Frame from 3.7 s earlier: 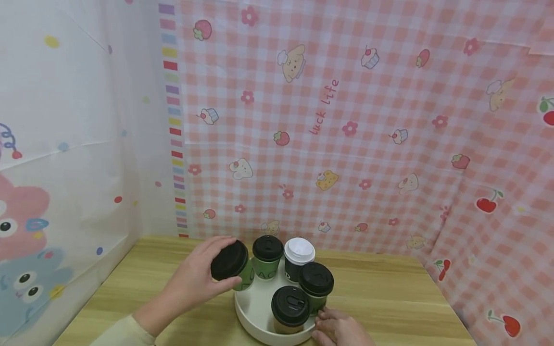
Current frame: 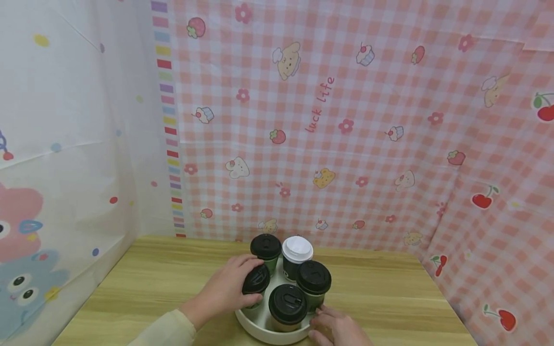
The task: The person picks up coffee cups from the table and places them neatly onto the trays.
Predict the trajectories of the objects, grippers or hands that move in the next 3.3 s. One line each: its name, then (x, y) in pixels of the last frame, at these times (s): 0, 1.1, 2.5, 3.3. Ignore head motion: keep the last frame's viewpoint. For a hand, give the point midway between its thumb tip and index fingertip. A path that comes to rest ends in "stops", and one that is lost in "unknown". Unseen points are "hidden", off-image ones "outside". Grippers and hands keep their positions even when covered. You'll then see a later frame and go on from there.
left hand: (262, 273) (264, 273) (241, 277) (213, 300)

